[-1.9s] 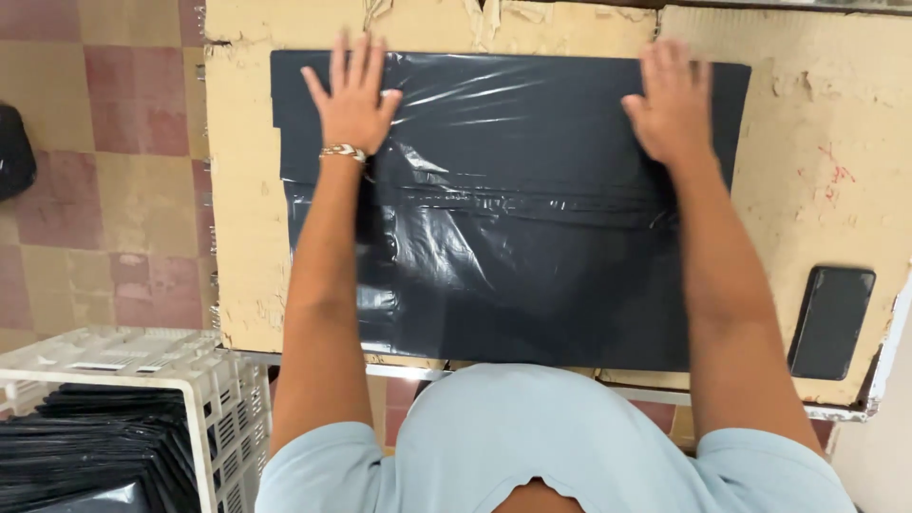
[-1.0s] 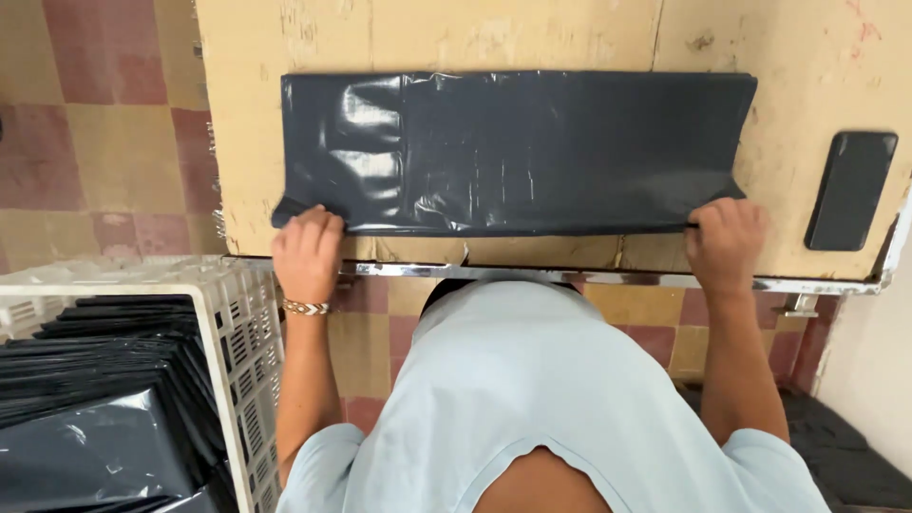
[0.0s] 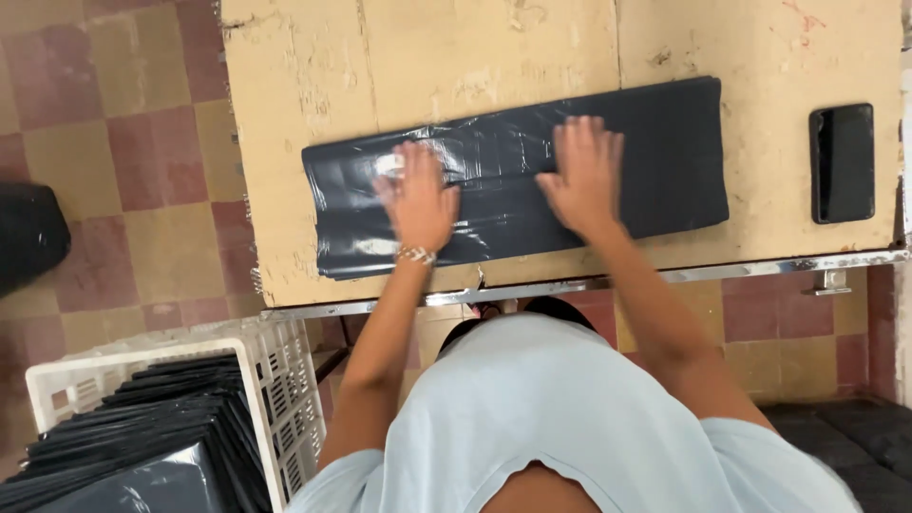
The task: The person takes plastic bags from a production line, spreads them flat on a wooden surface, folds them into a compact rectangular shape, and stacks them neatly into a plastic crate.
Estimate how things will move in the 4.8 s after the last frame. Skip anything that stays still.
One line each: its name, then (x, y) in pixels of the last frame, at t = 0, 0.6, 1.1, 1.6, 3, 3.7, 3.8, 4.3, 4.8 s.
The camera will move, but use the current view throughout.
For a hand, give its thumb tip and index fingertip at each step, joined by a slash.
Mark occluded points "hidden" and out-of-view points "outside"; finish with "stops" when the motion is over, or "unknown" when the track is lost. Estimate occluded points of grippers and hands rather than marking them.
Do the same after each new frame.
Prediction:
black plastic bag bundle: (516, 175) (519, 187) (543, 250) (629, 211) outside outside outside outside outside
left hand: (456, 188)/(432, 152) (440, 276)/(430, 227) (499, 281)/(487, 270) (509, 189)/(500, 193) outside outside outside outside outside
right hand: (536, 177)/(563, 131) (507, 237)/(529, 178) (465, 318)/(468, 301) (594, 272)/(584, 260) (414, 343)/(400, 315) outside outside outside outside

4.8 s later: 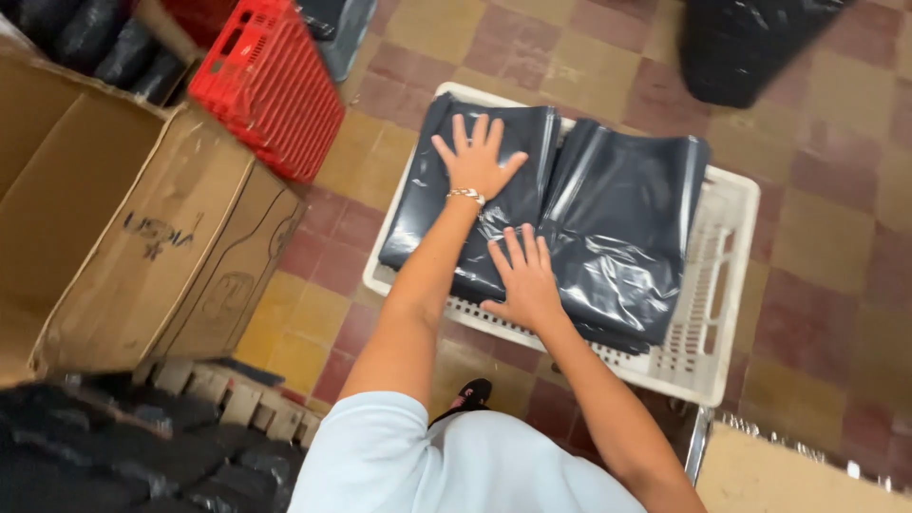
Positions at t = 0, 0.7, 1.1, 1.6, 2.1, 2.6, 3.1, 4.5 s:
black plastic bag bundle: (467, 192) (629, 290) hidden hidden hidden hidden hidden hidden
left hand: (523, 160)/(499, 126) (730, 486)/(763, 468) outside outside outside outside outside outside
right hand: (484, 309)/(491, 245) outside outside outside outside outside outside outside

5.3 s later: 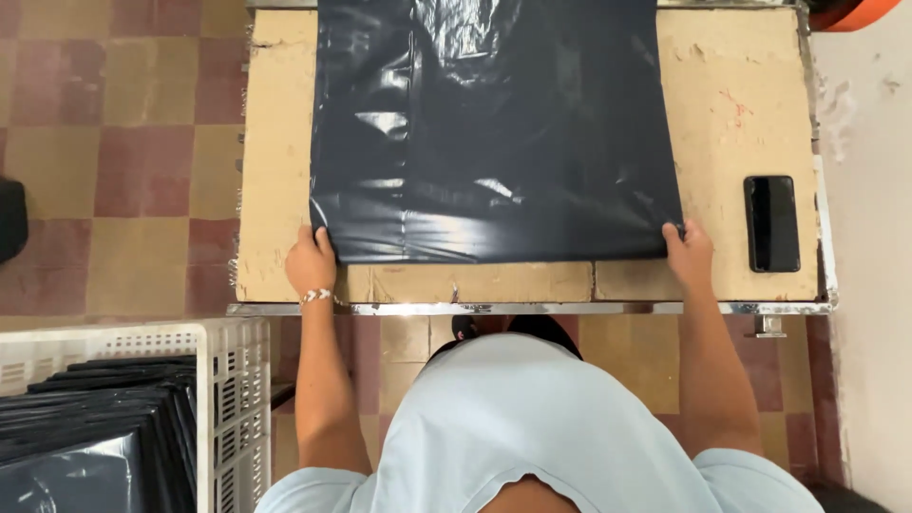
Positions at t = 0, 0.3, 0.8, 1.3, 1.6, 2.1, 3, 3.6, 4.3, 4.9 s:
black plastic bag bundle: (487, 107) (491, 127) (486, 110) (483, 115) (478, 114) (484, 123) (498, 152) (496, 174) (488, 175) (490, 184)
left hand: (323, 232)/(316, 238) (329, 271)/(310, 267) (401, 225)/(364, 193) (474, 98)/(460, 62) (464, 85)/(443, 53) (455, 70)/(441, 36) (320, 69)/(304, 50) (359, 80)/(349, 59) (330, 219)/(328, 211) (474, 231)/(468, 194)
right hand: (663, 223)/(671, 232) (664, 254)/(681, 253) (555, 202)/(574, 163) (494, 124)/(502, 83) (611, 14)/outside outside (645, 62)/(621, 60) (612, 69)/(612, 48) (659, 212)/(660, 211) (477, 234)/(482, 193)

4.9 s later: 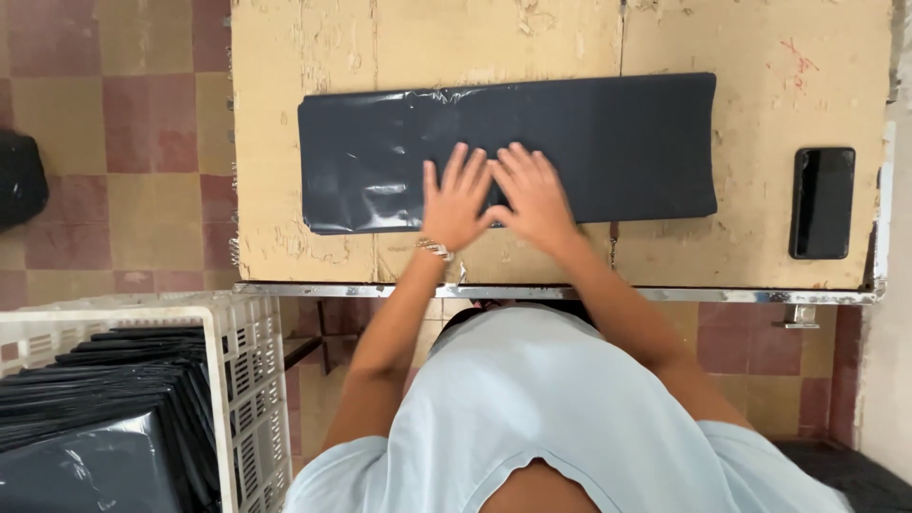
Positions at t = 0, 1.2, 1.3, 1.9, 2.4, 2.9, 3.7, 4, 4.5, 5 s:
black plastic bag bundle: (509, 154) (517, 150) (520, 154) (577, 176) (593, 175) (590, 174) (605, 179) (481, 266) (100, 483) (131, 427)
left hand: (490, 207)/(484, 165) (407, 229)/(411, 213) (415, 240)/(415, 238) (479, 142)/(480, 165) (511, 168)/(497, 175) (558, 136)/(549, 129) (618, 154)/(609, 123) (415, 411)/(401, 372) outside outside
right hand: (494, 209)/(499, 163) (465, 242)/(464, 188) (444, 257)/(444, 205) (589, 253)/(573, 251) (592, 261)/(593, 248) (623, 246)/(632, 237) (673, 200)/(691, 169) (517, 273)/(494, 224) outside unknown

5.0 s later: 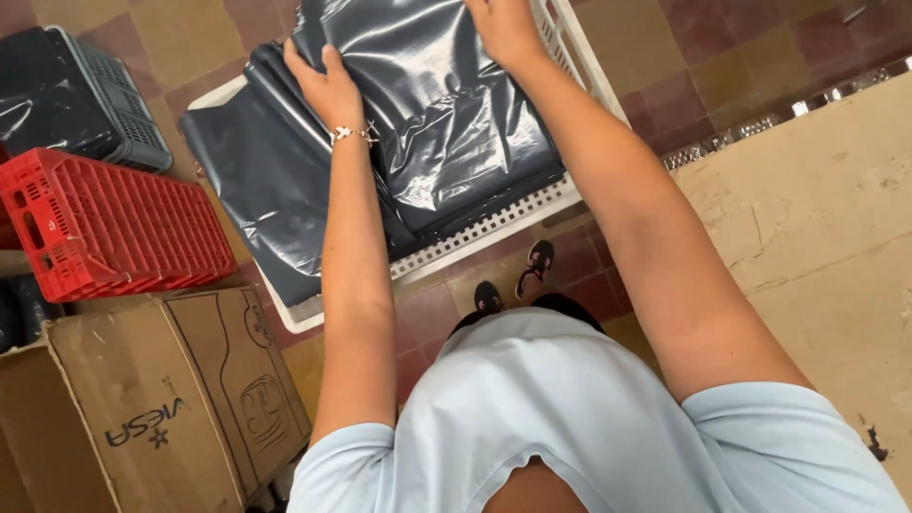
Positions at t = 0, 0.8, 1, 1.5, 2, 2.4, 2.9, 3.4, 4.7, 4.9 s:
black plastic bag bundle: (435, 100) (421, 107) (429, 113) (431, 109) (428, 96) (435, 121) stops
left hand: (323, 50)/(286, 39) outside outside outside (479, 177)/(465, 140) (465, 318)/(463, 300) (590, 369)/(587, 340) (722, 450)/(721, 420) (900, 355)/(893, 340) (904, 324)/(897, 316)

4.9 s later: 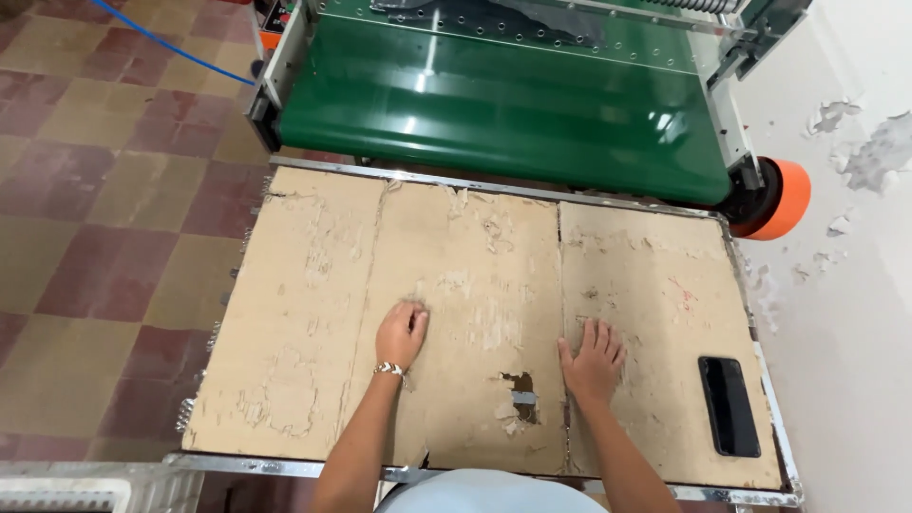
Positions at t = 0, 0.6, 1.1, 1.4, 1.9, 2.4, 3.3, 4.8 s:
black plastic bag bundle: (492, 17) (492, 17) (492, 17) (492, 17) (492, 17) (492, 17) (427, 277) (452, 404)
left hand: (428, 314)/(424, 311) (425, 314)/(422, 317) (426, 309)/(422, 314) (428, 268)/(428, 272) (438, 200)/(447, 209) (432, 174)/(450, 180) (375, 391)/(381, 388) (260, 464)/(261, 466)
right hand: (562, 341)/(589, 322) (560, 338)/(587, 320) (556, 339)/(587, 320) (552, 342)/(586, 323) (548, 341)/(585, 321) (551, 340)/(585, 318) (599, 334)/(574, 321) outside

